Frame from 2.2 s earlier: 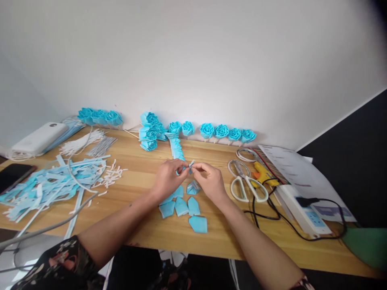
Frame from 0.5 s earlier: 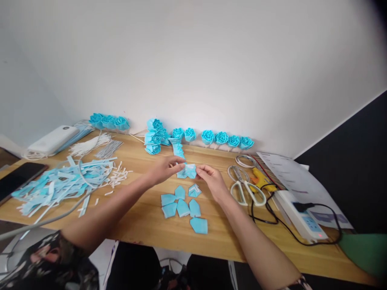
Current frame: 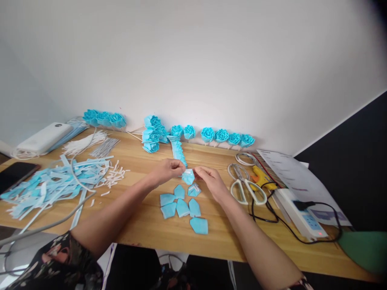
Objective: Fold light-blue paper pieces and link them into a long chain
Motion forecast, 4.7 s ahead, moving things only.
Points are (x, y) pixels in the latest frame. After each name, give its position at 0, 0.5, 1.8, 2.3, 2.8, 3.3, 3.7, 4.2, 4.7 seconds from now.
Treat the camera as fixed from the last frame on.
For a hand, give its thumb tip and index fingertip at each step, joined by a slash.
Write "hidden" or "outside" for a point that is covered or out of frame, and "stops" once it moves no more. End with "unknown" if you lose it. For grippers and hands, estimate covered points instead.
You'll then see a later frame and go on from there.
right hand: (195, 168)/(190, 174) (194, 172)/(191, 175) (194, 172)/(190, 172) (195, 171)/(191, 172) (194, 172)/(191, 174) (191, 176)/(191, 178) (193, 173)/(192, 176) stops

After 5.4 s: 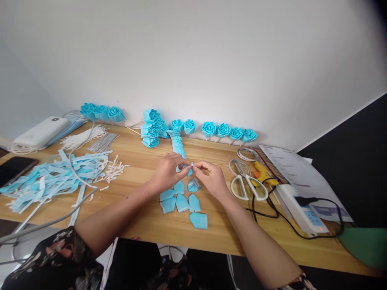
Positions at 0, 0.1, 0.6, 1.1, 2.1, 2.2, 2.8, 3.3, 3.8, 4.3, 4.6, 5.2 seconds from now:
light-blue paper petal piece: (190, 170) (190, 170) (191, 165) (188, 170) (194, 159) (198, 156) (191, 162) (192, 161) (193, 161) (183, 170) (183, 168) (184, 167)
long chain of light-blue paper pieces: (177, 144) (177, 144) (177, 144) (177, 144) (177, 144) (177, 144) (177, 144) (179, 152) stops
left hand: (190, 166)/(190, 168) (190, 166)/(190, 168) (171, 154)/(170, 158) (108, 159)/(111, 150) (175, 151)/(177, 154) (167, 148)/(168, 148) (166, 158)/(168, 160) (180, 155)/(180, 165) (182, 160)/(181, 159) (183, 159)/(183, 156) stops
right hand: (194, 168)/(192, 170) (194, 168)/(191, 170) (197, 164)/(195, 167) (193, 167)/(191, 168) (199, 162)/(198, 164) (202, 160)/(200, 162) (196, 164)/(195, 167) (195, 163)/(195, 166) (197, 162)/(196, 164) (190, 169)/(195, 149) stops

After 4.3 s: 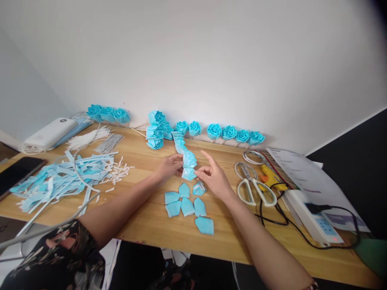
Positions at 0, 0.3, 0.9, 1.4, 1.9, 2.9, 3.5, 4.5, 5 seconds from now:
long chain of light-blue paper pieces: (184, 152) (184, 153) (185, 154) (185, 154) (185, 155) (187, 155) (186, 154) (189, 160) (190, 161)
left hand: (188, 162)/(188, 159) (189, 163)/(189, 159) (188, 162)/(190, 160) (189, 166)/(188, 161) (190, 169)/(191, 164) (190, 165)/(191, 161) (190, 170)/(191, 161) (172, 145)/(174, 147) (175, 141)/(176, 146)
right hand: (195, 172)/(201, 152) (196, 169)/(201, 151) (195, 169)/(200, 150) (198, 164)/(200, 151) (192, 169)/(195, 153) (194, 170)/(194, 155) (196, 169)/(196, 155) (203, 167)/(201, 153) (206, 171)/(201, 157)

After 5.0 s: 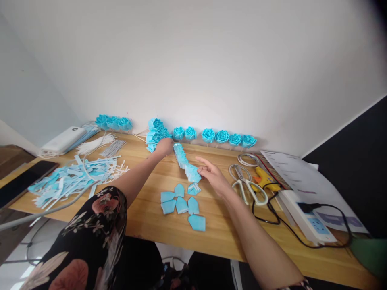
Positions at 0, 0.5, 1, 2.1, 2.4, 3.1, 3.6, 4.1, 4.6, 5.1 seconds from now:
long chain of light-blue paper pieces: (186, 163) (181, 157) (173, 149) (172, 148) (172, 148) (166, 143) stops
light-blue paper petal piece: (193, 189) (193, 189) (193, 189) (193, 189) (193, 189) (193, 189) (193, 189) (193, 191) (191, 168) (186, 168)
left hand: (172, 145)/(173, 150) (166, 128)/(170, 130) (164, 121)/(167, 123) (165, 123)/(168, 125) (163, 122)/(167, 120) (161, 116)/(162, 107) (184, 160)/(184, 159) (183, 174)/(180, 181) (187, 173)/(187, 174) (185, 170)/(180, 175)
right hand: (198, 171)/(194, 159) (191, 171)/(188, 159) (188, 164)/(183, 154) (195, 206)/(179, 193) outside unknown

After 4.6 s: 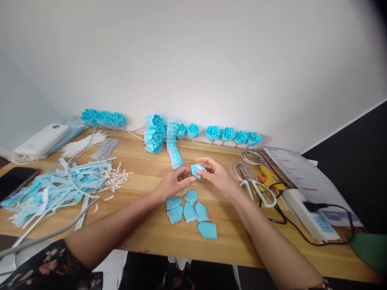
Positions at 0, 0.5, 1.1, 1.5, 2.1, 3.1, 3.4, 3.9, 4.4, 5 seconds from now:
light-blue paper petal piece: (198, 171) (192, 171) (192, 171) (192, 174) (191, 173) (193, 183) (193, 176) (192, 173) stops
left hand: (195, 179)/(194, 177) (192, 175)/(186, 179) (190, 171)/(185, 179) (189, 169)/(183, 178) (193, 177)/(189, 181) (193, 181)/(187, 186) (191, 176)/(186, 181) (192, 177)/(184, 181) (192, 176)/(188, 179) (190, 176)/(183, 180)
right hand: (197, 171)/(197, 163) (195, 171)/(193, 178) (191, 174)/(192, 181) (193, 175)/(199, 180) (193, 173)/(195, 180) (192, 176)/(194, 182) (199, 168)/(197, 179) (198, 169)/(197, 179) (194, 172)/(193, 179) (200, 167)/(194, 173)

